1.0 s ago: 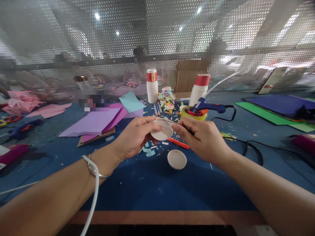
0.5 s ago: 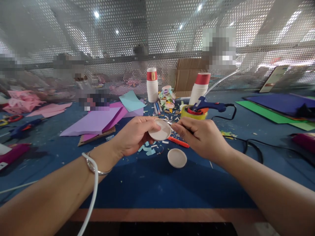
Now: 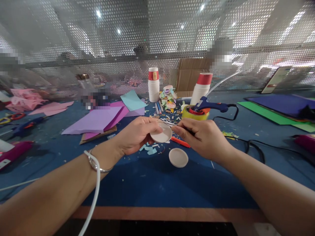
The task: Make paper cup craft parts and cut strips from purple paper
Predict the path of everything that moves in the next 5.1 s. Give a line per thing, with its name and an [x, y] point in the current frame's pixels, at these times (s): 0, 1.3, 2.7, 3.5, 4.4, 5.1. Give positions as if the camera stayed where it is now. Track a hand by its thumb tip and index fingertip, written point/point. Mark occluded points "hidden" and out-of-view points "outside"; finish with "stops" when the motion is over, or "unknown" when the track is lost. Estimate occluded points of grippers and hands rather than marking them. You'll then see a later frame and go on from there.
white paper cup bottom: [161, 133] [160, 137] [158, 137] [158, 140] [163, 131] [150, 138]
left hand: [166, 130]/[165, 133] [167, 134]/[166, 136] [164, 136]/[164, 137] [165, 140]/[162, 140] [169, 125]/[171, 129] [158, 131]/[157, 131]
right hand: [173, 128]/[185, 138] [171, 131]/[186, 140] [170, 130]/[187, 138] [169, 133]/[182, 141] [173, 128]/[185, 134] [175, 134]/[183, 136]

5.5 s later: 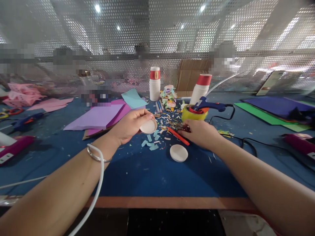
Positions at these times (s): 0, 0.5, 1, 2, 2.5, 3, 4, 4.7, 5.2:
white paper cup bottom: [148, 126] [152, 122] [151, 119] [169, 128] [166, 124] [160, 117] [161, 117] [162, 119] [162, 120]
red-handled scissors: [183, 128] [184, 129] [182, 129] [182, 121] [182, 121] [181, 126] [183, 127] stops
left hand: [156, 115]/[153, 120] [153, 121]/[153, 115] [154, 119]/[155, 114] [171, 131]/[174, 119] [168, 131]/[168, 117] [162, 127]/[163, 110] [164, 127]/[166, 112] [165, 131]/[169, 112] [165, 133]/[170, 116]
right hand: [180, 130]/[186, 131] [181, 132]/[186, 131] [182, 132]/[185, 132] [176, 123]/[180, 126] [172, 124]/[177, 124] [170, 127]/[174, 131] [172, 128]/[181, 137] [174, 125]/[181, 135] [173, 126]/[185, 137]

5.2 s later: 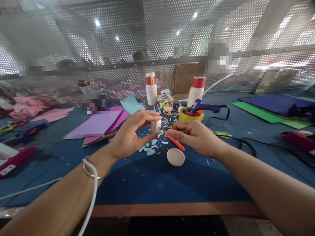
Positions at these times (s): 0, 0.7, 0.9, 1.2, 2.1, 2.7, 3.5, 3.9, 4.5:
white paper cup bottom: [156, 126] [154, 120] [150, 119] [161, 139] [161, 144] [162, 144] [157, 131] [158, 133] [159, 134]
left hand: [159, 138]/[162, 121] [152, 128]/[161, 116] [154, 123]/[156, 115] [166, 132]/[166, 143] [173, 147]/[163, 150] [171, 146]/[165, 150] [166, 136]/[166, 132] [166, 139]/[167, 136] [165, 141]/[166, 140]
right hand: [166, 132]/[179, 141] [165, 131]/[178, 140] [167, 127]/[177, 134] [165, 134]/[174, 134] [165, 139]/[171, 139] [166, 141]/[173, 141] [164, 137]/[170, 135] [164, 139]/[173, 139] [165, 138]/[176, 141]

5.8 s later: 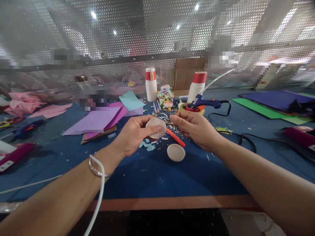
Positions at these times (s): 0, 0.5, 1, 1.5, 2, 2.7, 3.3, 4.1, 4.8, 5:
white paper cup bottom: [156, 128] [157, 125] [158, 127] [158, 128] [160, 132] [161, 130] [160, 129] [164, 121] [156, 115] [156, 115]
left hand: [167, 128]/[163, 126] [165, 127]/[161, 132] [164, 130]/[161, 134] [167, 132]/[159, 137] [172, 135]/[166, 133] [168, 125]/[159, 124] [164, 123]/[161, 124] [161, 118]/[163, 114] [158, 121]/[156, 109] [159, 121]/[156, 110]
right hand: [168, 117]/[177, 126] [164, 129]/[175, 134] [163, 130]/[175, 135] [164, 130]/[175, 135] [167, 123]/[177, 131] [167, 119]/[174, 128] [163, 124]/[173, 130] [169, 117]/[177, 124] [167, 121]/[177, 134] [166, 123]/[178, 134]

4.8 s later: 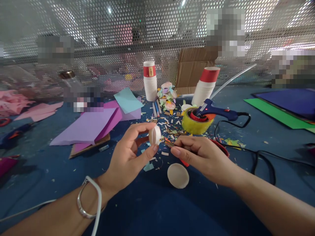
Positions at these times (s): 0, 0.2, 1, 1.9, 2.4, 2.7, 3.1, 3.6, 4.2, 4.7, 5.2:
white paper cup bottom: [155, 136] [155, 136] [157, 139] [156, 138] [156, 139] [156, 141] [156, 141] [156, 142] [156, 150] [158, 156] [158, 155]
red-handled scissors: [174, 146] [174, 146] [174, 149] [174, 148] [174, 150] [174, 151] [174, 152] [175, 151] [179, 146] [178, 151] [178, 151]
left hand: [158, 144]/[156, 127] [159, 145]/[155, 128] [164, 148]/[151, 133] [160, 151]/[156, 131] [158, 154]/[162, 133] [157, 156]/[164, 134] [158, 156]/[163, 136] [159, 155]/[163, 134] [158, 139]/[161, 156] [157, 142]/[159, 160] [169, 157]/[168, 163]
right hand: [170, 148]/[182, 160] [169, 150]/[183, 161] [167, 151]/[180, 162] [169, 151]/[183, 163] [169, 152]/[183, 166] [169, 154]/[185, 167] [168, 155]/[184, 167] [169, 154]/[186, 168] [171, 152]/[186, 159] [169, 156]/[182, 160] [170, 156]/[182, 162]

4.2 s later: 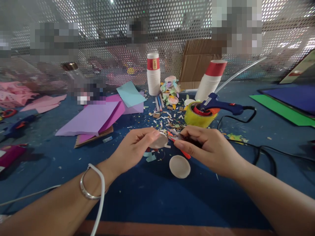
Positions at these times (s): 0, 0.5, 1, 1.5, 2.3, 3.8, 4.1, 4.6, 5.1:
white paper cup bottom: [158, 141] [160, 146] [161, 145] [161, 148] [163, 149] [168, 143] [171, 142] [169, 145] [170, 151]
red-handled scissors: [182, 138] [180, 142] [180, 142] [180, 144] [181, 144] [185, 139] [186, 137] [188, 138] [184, 138]
left hand: [161, 129]/[163, 146] [160, 133]/[162, 150] [172, 146]/[171, 153] [175, 155]/[169, 157] [177, 155]/[170, 159] [170, 146]/[169, 147] [171, 145]/[165, 144] [166, 135]/[168, 140] [168, 135]/[170, 140]
right hand: [174, 142]/[188, 150] [172, 146]/[184, 151] [173, 146]/[184, 153] [174, 149]/[183, 155] [173, 147]/[186, 157] [174, 148]/[178, 146] [175, 145]/[182, 145] stops

